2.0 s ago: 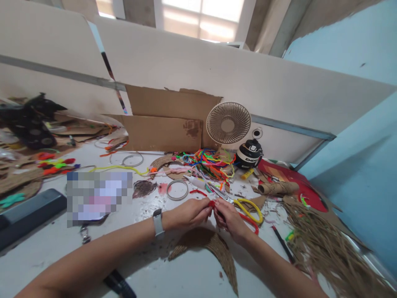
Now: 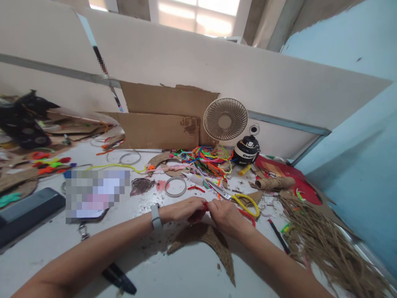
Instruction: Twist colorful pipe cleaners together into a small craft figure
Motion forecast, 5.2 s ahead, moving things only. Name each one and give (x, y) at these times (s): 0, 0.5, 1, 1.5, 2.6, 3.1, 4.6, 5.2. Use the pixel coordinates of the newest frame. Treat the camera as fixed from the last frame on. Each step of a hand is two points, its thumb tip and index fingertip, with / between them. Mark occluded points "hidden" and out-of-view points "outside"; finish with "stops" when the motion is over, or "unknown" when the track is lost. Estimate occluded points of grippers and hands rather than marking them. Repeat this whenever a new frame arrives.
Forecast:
small red pipe cleaner figure: (205, 206) (204, 208) (202, 210) (201, 212) (201, 216) stops
yellow pipe cleaner: hidden hidden hidden hidden outside (148, 275) (219, 186) (229, 212)
left hand: (205, 208)/(200, 217) (204, 190)/(200, 209) (198, 185)/(191, 191) (194, 211)/(196, 208) (177, 153)/(178, 151) (180, 158)/(181, 155) (199, 178)/(196, 187) (211, 210)/(207, 212)
right hand: (213, 210)/(211, 212) (209, 203)/(210, 213) (218, 189)/(216, 200) (200, 216)/(202, 212) (205, 208)/(205, 212) outside/(169, 293) (221, 187)/(225, 193) (214, 196)/(213, 201)

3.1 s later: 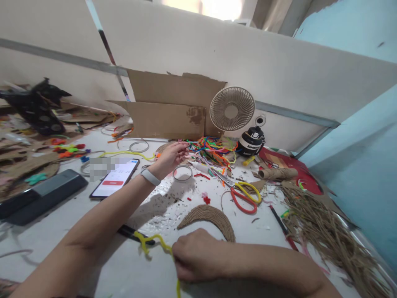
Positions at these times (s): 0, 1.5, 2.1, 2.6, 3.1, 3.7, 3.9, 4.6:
yellow pipe cleaner: (163, 243) (225, 172) (234, 194) (234, 186) (226, 165) (218, 164) (221, 162) (222, 180)
left hand: (188, 146)/(189, 143) (206, 165)/(203, 173) (218, 192)/(214, 194) (216, 177)/(215, 188) (215, 175)/(220, 176) (198, 148)/(203, 153) (201, 154)/(203, 156) (209, 165)/(212, 168)
right hand: (180, 268)/(180, 259) (227, 174)/(230, 180) (220, 181)/(219, 186) (228, 176)/(221, 175) (226, 179)/(221, 181) (231, 175)/(228, 184) (236, 172)/(232, 173) (223, 179)/(223, 186)

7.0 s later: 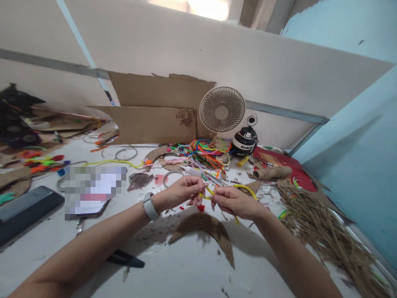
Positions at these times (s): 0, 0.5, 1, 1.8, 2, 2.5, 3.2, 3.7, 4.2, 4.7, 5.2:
yellow pipe cleaner: (212, 193) (211, 192) (215, 192) (222, 202) (222, 202) (219, 196) (214, 182) (211, 214) (207, 192) (219, 187) (213, 193)
left hand: (205, 185)/(201, 192) (209, 190)/(202, 202) (208, 186)/(198, 200) (212, 202)/(220, 185) (213, 205)/(225, 195) (210, 198)/(214, 184) (206, 183)/(206, 189) (212, 214)/(205, 219) (208, 189)/(203, 192) (205, 186)/(201, 192) (210, 191)/(206, 199)
right hand: (212, 196)/(214, 207) (213, 193)/(216, 204) (222, 187)/(223, 195) (213, 191)/(210, 184) (212, 191)/(209, 178) (213, 187)/(207, 184) (214, 185)/(213, 191) (211, 203)/(213, 207) (216, 195)/(217, 199) (245, 189)/(249, 195) (215, 204)/(211, 191)

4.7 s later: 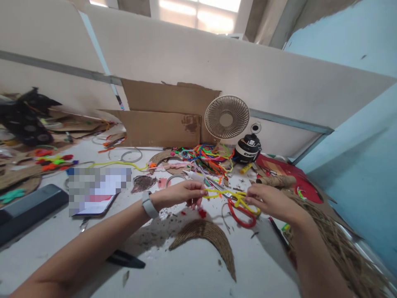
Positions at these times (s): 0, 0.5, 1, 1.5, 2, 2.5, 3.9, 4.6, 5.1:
yellow pipe cleaner: (222, 194) (216, 200) (214, 203) (215, 201) (216, 198) (221, 218) (220, 205) (217, 189) (218, 215)
left hand: (208, 192)/(204, 198) (213, 198)/(209, 205) (213, 198)/(203, 211) (212, 194)/(206, 212) (213, 196)/(201, 209) (209, 190)/(206, 205) (211, 196)/(207, 211) (206, 193)/(203, 201) (205, 193)/(203, 202)
right hand: (248, 197)/(252, 203) (218, 211)/(213, 197) (217, 201)/(221, 208) (220, 201)/(224, 209) (223, 194)/(222, 201) (217, 194)/(216, 202) (220, 187)/(224, 202) (213, 196)/(214, 205) (208, 206)/(207, 209)

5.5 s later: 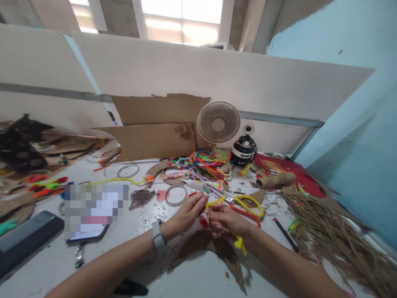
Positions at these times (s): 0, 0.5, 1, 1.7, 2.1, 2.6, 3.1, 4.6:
yellow pipe cleaner: (217, 205) (209, 203) (209, 203) (214, 232) (217, 221) (208, 221) (209, 195) (209, 212)
left hand: (207, 197)/(203, 208) (207, 198)/(202, 210) (209, 199)/(205, 209) (209, 203)/(204, 213) (205, 196)/(200, 207) (203, 192)/(199, 202) (203, 194)/(200, 203) (202, 205)/(198, 209)
right hand: (208, 212)/(212, 217) (207, 209)/(211, 214) (206, 215)/(209, 216) (213, 209)/(215, 214) (228, 188)/(229, 195) (201, 207)/(203, 208) (203, 202)/(206, 208) (204, 210)/(205, 214)

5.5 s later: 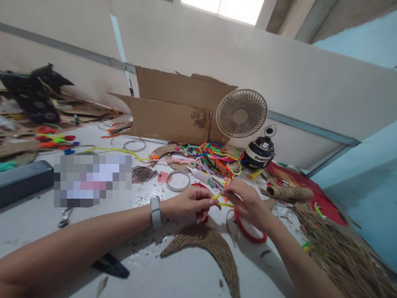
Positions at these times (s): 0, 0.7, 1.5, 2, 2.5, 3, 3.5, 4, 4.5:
yellow pipe cleaner: (220, 201) (217, 197) (216, 189) (215, 191) (215, 188) (217, 189) (216, 190) (216, 189) (216, 199)
left hand: (217, 202)/(213, 209) (218, 200)/(209, 212) (213, 188)/(211, 198) (213, 185)/(204, 204) (213, 184)/(205, 200) (214, 183)/(206, 200) (214, 183)/(204, 200) (214, 186)/(203, 200) (214, 191)/(204, 206)
right hand: (225, 194)/(223, 197) (223, 194)/(221, 198) (219, 194)/(217, 198) (217, 196)/(217, 200) (216, 198)/(215, 204) (216, 198)/(213, 202) (220, 196)/(218, 193) (216, 198)/(215, 192) (217, 196)/(214, 201)

